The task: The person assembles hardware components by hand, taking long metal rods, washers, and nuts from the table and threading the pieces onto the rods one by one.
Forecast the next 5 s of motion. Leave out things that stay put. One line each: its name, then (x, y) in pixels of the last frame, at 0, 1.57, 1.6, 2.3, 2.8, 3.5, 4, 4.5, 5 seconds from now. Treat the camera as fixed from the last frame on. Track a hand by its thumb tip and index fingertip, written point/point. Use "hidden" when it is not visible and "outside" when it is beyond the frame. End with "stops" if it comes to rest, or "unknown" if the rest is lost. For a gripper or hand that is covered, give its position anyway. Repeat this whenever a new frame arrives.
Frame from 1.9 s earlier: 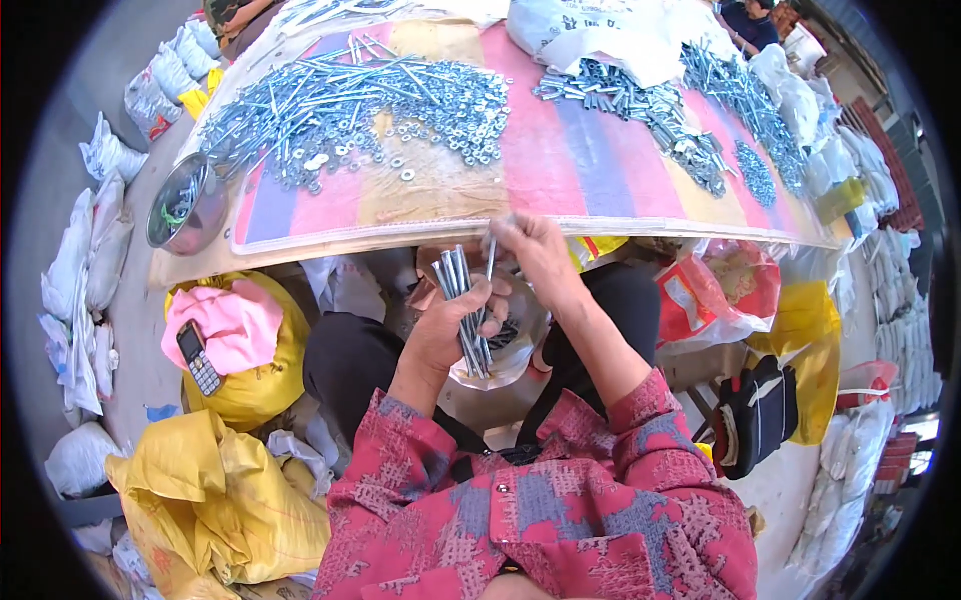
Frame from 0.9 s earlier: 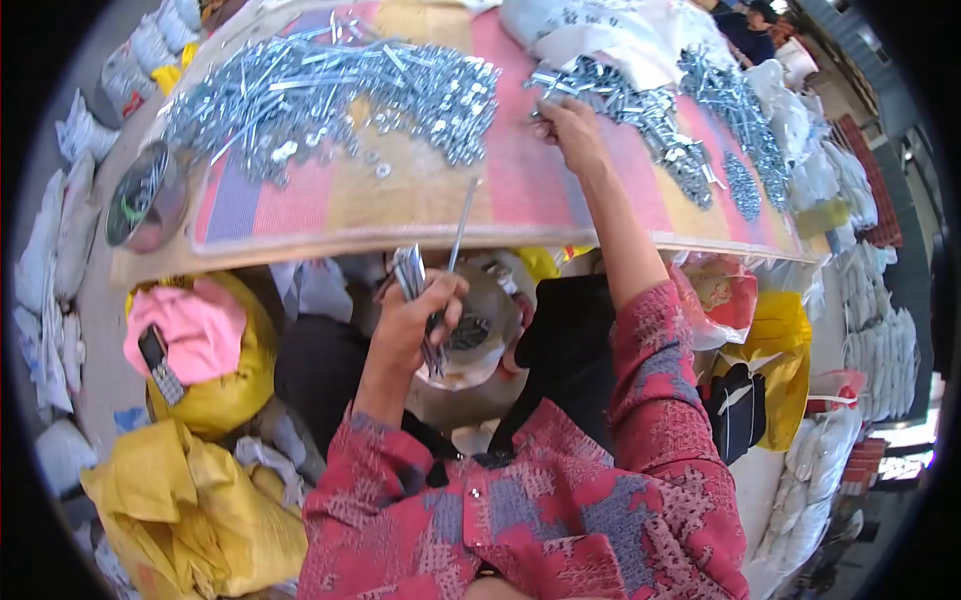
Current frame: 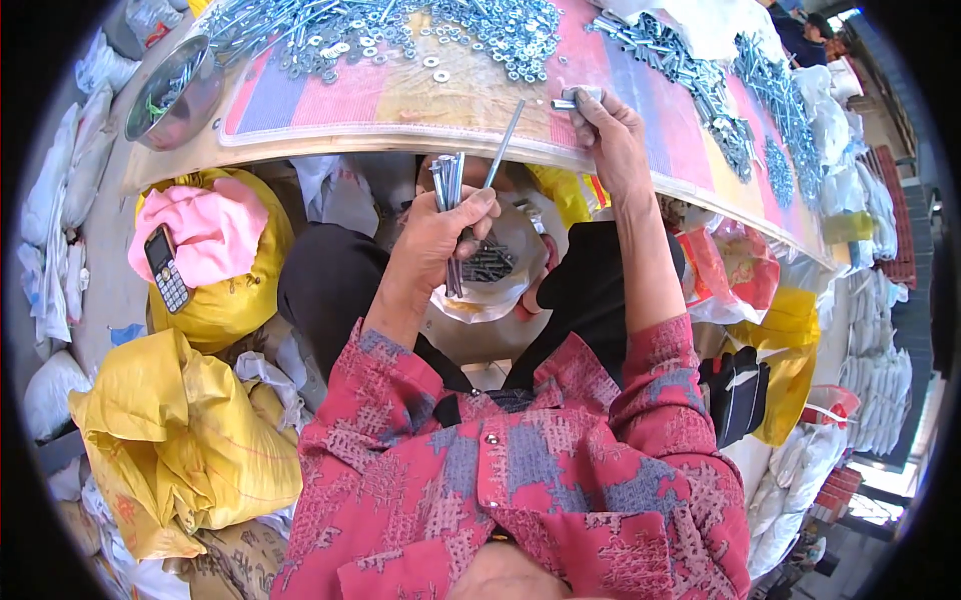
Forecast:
bunch of long metal bolts: (451, 222) (415, 212) (405, 204) (409, 211) (447, 217) (449, 204) (449, 211) (460, 218) (458, 215)
long metal bolt: (502, 150) (441, 147) (427, 157) (437, 114) (499, 137) (489, 119) (485, 137) (496, 141) (513, 142)
short metal sleeve: (563, 103) hidden hidden hidden (488, 173) (483, 167) (480, 163) (490, 169) (501, 175)
left hand: (488, 191)/(493, 207) (443, 166)/(454, 169) (430, 157)/(443, 160) (435, 168)/(446, 173) (488, 187)/(495, 191) (482, 181)/(481, 177) (485, 176)/(483, 181) (496, 187)/(491, 187) (503, 191)/(504, 194)
right hand: (582, 98)/(569, 99) (453, 107)/(453, 105) (441, 119)/(438, 116) (446, 46)/(458, 54) (531, 74)/(517, 94) (480, 176)/(475, 167) (549, 82)/(558, 81) (557, 81)/(562, 93) (548, 92)/(537, 111)

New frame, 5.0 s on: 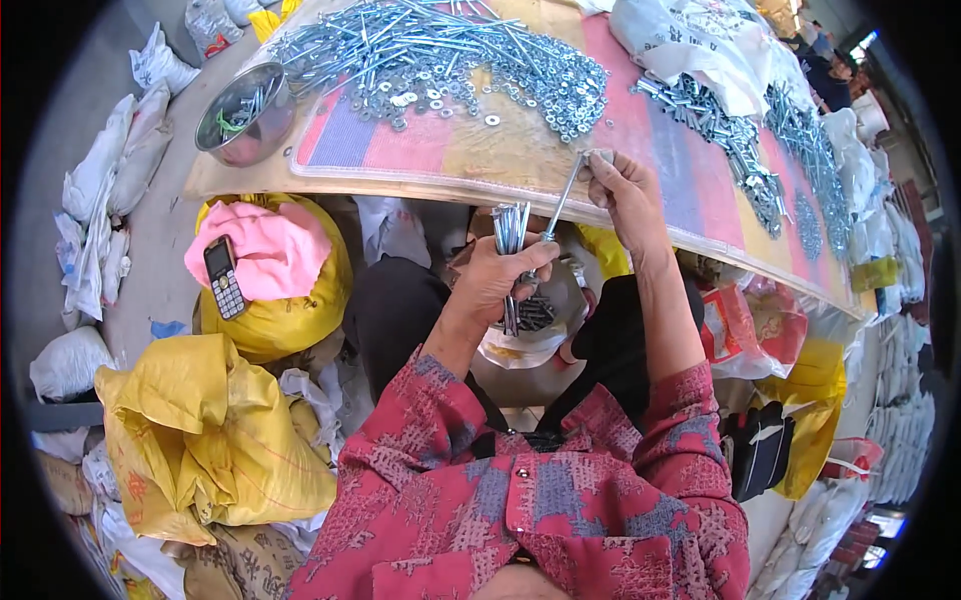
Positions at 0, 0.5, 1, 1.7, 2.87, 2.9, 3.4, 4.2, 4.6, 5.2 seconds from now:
bunch of long metal bolts: (509, 267) (483, 257) (484, 248) (480, 249) (499, 269) (497, 273) (536, 299) (520, 276) (519, 272) (512, 268)
long metal bolt: (562, 202) (543, 195) (516, 166) (502, 172) hidden hidden hidden hidden hidden hidden
long metal bolt: hidden hidden hidden hidden hidden hidden (595, 258) (570, 224) (569, 216) (560, 205)
short metal sleeve: (550, 232) (523, 231) (514, 202) hidden hidden hidden hidden hidden hidden hidden
left hand: (551, 247)/(552, 250) (528, 247)/(523, 246) (502, 223)/(504, 226) (492, 225)/(502, 225) (525, 276)/(521, 276) (528, 282)/(524, 283) (569, 277)/(578, 292) (555, 261)/(554, 270) (553, 253)/(551, 260) (548, 244)/(553, 246)
right hand: (594, 156)/(584, 174) (559, 178)/(561, 179) (529, 232)/(528, 221) (498, 255)/(496, 234) (554, 275)/(562, 269) (551, 271)/(555, 266) (634, 216)/(623, 235) (661, 120)/(667, 119) (676, 115)/(683, 113) (667, 139)/(670, 142)

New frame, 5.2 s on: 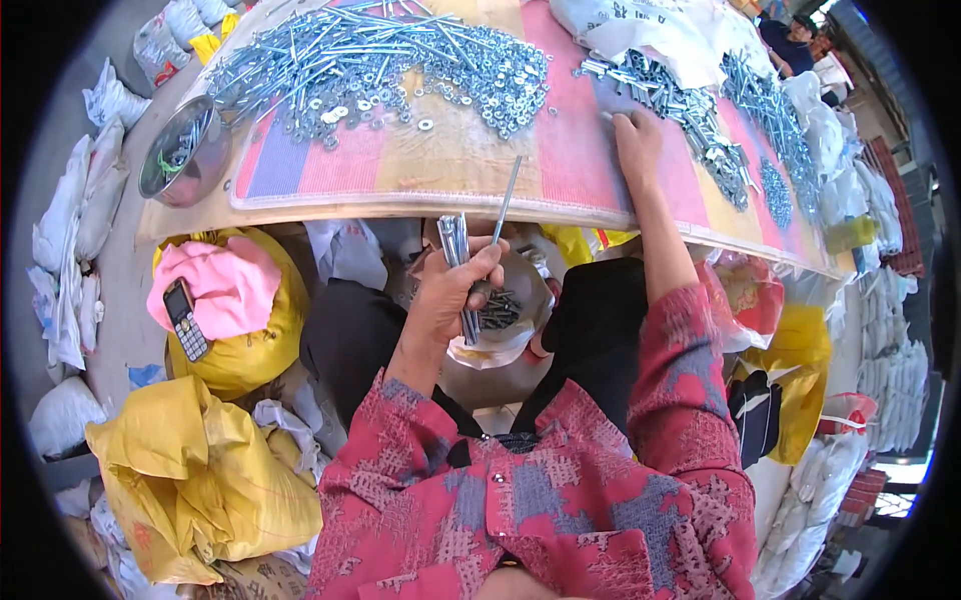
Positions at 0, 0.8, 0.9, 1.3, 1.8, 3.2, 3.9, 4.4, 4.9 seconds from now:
bunch of long metal bolts: (461, 277) (431, 280) (413, 284) (399, 282) (416, 285) (433, 270) (445, 268) (450, 271) (460, 274)
long metal bolt: (505, 206) (477, 197) (443, 189) (418, 195) (445, 202) (475, 195) (478, 183) (490, 188) (514, 200)
short metal sleeve: hidden (468, 234) (458, 232) (420, 226) (444, 233) (468, 229) (473, 218) (484, 222) (502, 234)
flat metal washer: hidden hidden hidden hidden (449, 153) (469, 224) (474, 209) (480, 215) (487, 223)
left hand: (496, 249)/(502, 248) (467, 248)/(465, 248) (446, 244)/(444, 238) (424, 238)/(434, 230) (447, 247)/(457, 239) (470, 245)/(478, 241) (479, 236)/(478, 234) (487, 238)/(485, 237) (501, 254)/(500, 250)
right hand: (618, 120)/(623, 123) (463, 216)/(455, 219) (434, 233)/(431, 241) (431, 119)/(441, 111) (459, 144)/(455, 161) (490, 140)/(485, 153) (524, 131)/(527, 131) (552, 129)/(562, 129) (542, 145)/(538, 158)

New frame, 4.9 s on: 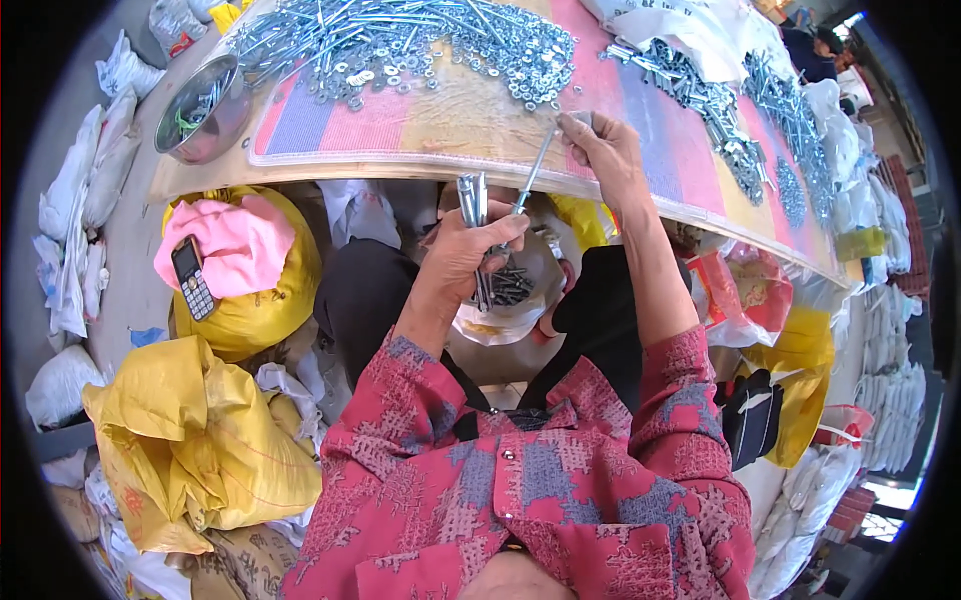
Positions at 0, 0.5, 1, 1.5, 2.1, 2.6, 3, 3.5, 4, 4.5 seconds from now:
bunch of long metal bolts: (478, 240) (469, 241) (454, 232) (448, 228) (441, 236) (441, 252) (454, 255) (494, 261) (483, 246) (480, 244)
long metal bolt: (535, 169) (526, 169) (492, 143) (475, 140) (474, 148) (510, 187) hidden hidden hidden hidden
long metal bolt: hidden hidden hidden hidden hidden hidden hidden (548, 210) (532, 178) (529, 175)
short metal sleeve: (521, 202) (511, 205) (487, 186) (476, 180) (471, 190) hidden hidden hidden hidden hidden
flat metal washer: (507, 190) (514, 197) hidden hidden (472, 179) hidden hidden hidden hidden hidden
left hand: (520, 221)/(518, 218) (512, 221)/(508, 220) (491, 207)/(489, 205) (475, 201)/(476, 201) (470, 212)/(473, 209) (485, 243)/(486, 245) (492, 242)/(497, 250) (528, 239)/(539, 253) (515, 217)/(521, 232) (511, 216)/(516, 228)
right hand: (565, 119)/(560, 132) (547, 120)/(546, 130) (537, 142)/(540, 142) (482, 201)/(479, 177) (464, 245)/(460, 222) (489, 219)/(481, 216) (511, 230)/(512, 224) (569, 171)/(557, 181) (616, 59)/(619, 55) (628, 64)/(630, 64)

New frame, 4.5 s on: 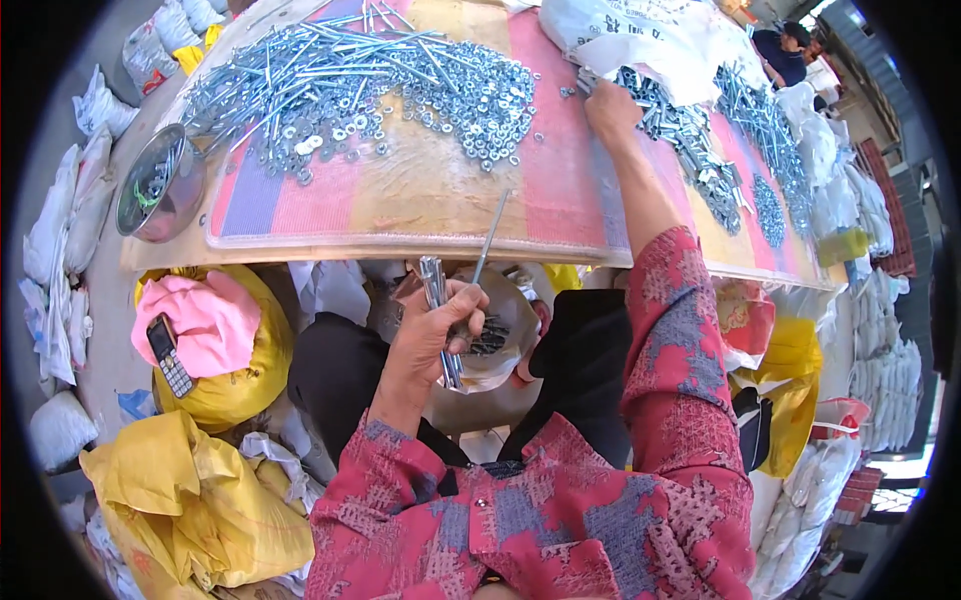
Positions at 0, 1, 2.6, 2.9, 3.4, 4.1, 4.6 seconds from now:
bunch of long metal bolts: (441, 321) (413, 327) (359, 319) (363, 320) (391, 325) (362, 315) (403, 324)
long metal bolt: (488, 243) (458, 263) (357, 228) (371, 231) (417, 232) (374, 225) (450, 239)
short metal sleeve: hidden (470, 228) (366, 259) (378, 265) (416, 270) (379, 261) (437, 285)
left hand: (471, 291)/(478, 300) (453, 297)/(457, 306) (365, 271)/(376, 268) (388, 278)/(399, 274) (420, 288)/(427, 285) (391, 274)/(388, 283) (441, 296)/(438, 294)
right hand: (593, 95)/(596, 94) (467, 215)/(463, 218) (376, 123)/(392, 114) (398, 123)/(411, 118) (425, 168)/(424, 183) (392, 137)/(408, 130) (464, 171)/(452, 175)

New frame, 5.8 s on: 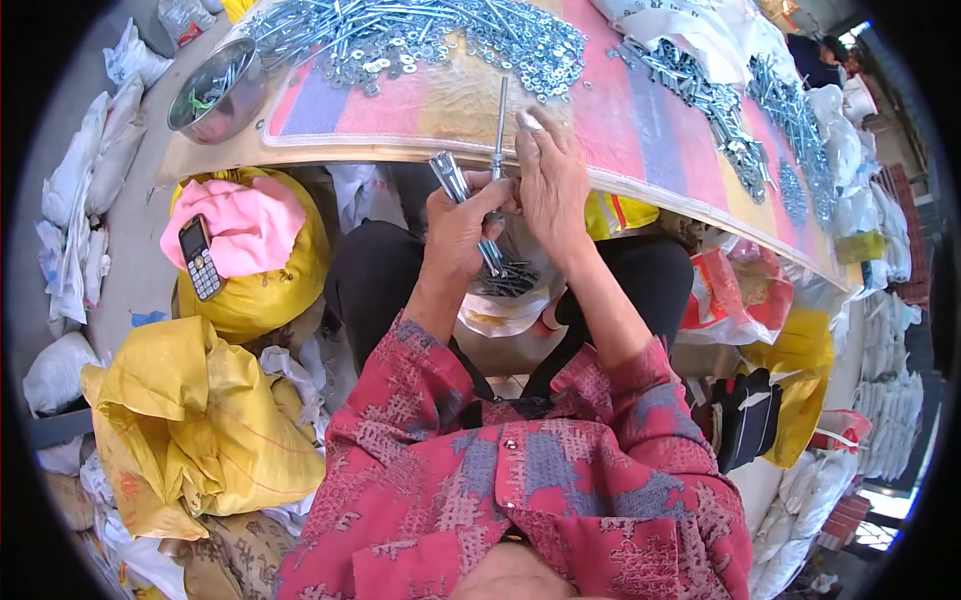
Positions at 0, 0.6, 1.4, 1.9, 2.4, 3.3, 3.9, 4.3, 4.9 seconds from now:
bunch of long metal bolts: (468, 213) (461, 225) (486, 216) (506, 293) (522, 298) (524, 268) (582, 246) (527, 220) (497, 222)
long metal bolt: (500, 130) (503, 143) hidden hidden hidden (580, 221) hidden hidden hidden
long metal bolt: hidden hidden hidden hidden hidden hidden hidden (579, 165) (552, 164)
left hand: (498, 185)/(497, 185) (498, 196)/(501, 200) (503, 244)/(497, 246) (534, 288)/(533, 287) (547, 295)/(551, 287) (521, 210)/(551, 206) (608, 229)/(605, 247) (557, 203)/(564, 219) (532, 201)/(539, 214)
right hand: (500, 173)/(492, 141) (511, 196)/(510, 183) (497, 240)/(514, 211) (526, 257)/(529, 237) (560, 257)/(557, 239) (612, 230)/(616, 217) (604, 197)/(587, 203) (607, 127)/(599, 146) (650, 77)/(646, 84)

